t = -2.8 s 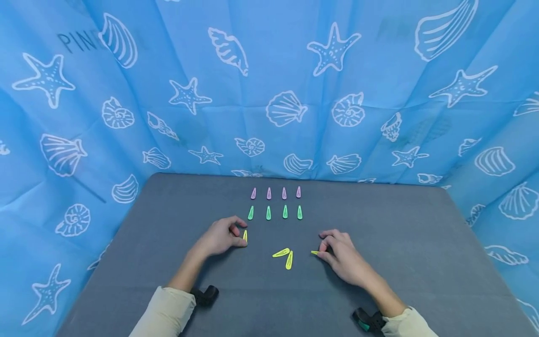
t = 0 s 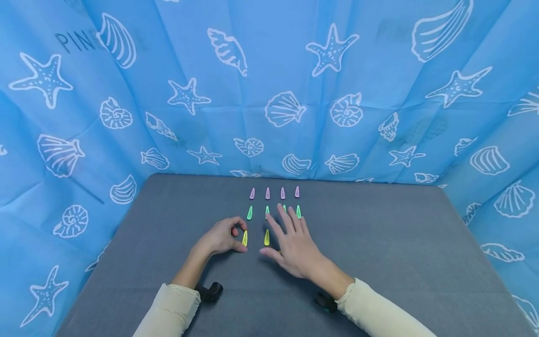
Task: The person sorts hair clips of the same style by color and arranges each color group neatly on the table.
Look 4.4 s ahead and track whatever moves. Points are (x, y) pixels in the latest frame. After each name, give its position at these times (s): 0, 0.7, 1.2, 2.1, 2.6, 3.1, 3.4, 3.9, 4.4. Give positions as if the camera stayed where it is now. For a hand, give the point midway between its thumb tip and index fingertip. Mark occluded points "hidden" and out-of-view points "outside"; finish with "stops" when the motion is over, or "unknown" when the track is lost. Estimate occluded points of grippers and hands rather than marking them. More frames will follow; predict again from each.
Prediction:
yellow hair clip: (279, 253) (279, 253) (280, 255) (288, 238) (284, 231) (284, 232) (288, 228) (284, 232) (284, 236)
right hand: (269, 233) (281, 250) (291, 256) (292, 233) (294, 232) (292, 234) (295, 231) (288, 231) (287, 232)

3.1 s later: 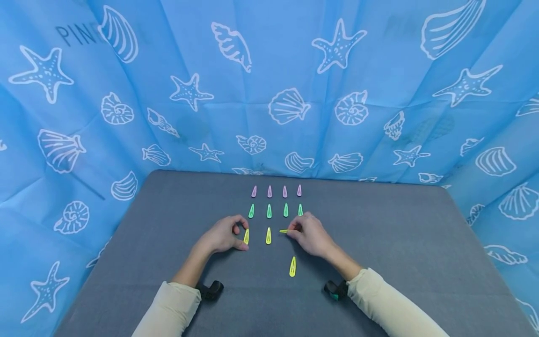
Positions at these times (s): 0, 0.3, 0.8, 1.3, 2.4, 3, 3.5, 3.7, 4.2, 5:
yellow hair clip: (292, 267) (292, 267) (292, 267) (292, 267) (292, 267) (292, 267) (298, 268) (302, 268) (307, 257) (304, 237)
right hand: (294, 233) (297, 230) (290, 230) (289, 231) (280, 245) (290, 262) (298, 271) (301, 271) (307, 255) (307, 232)

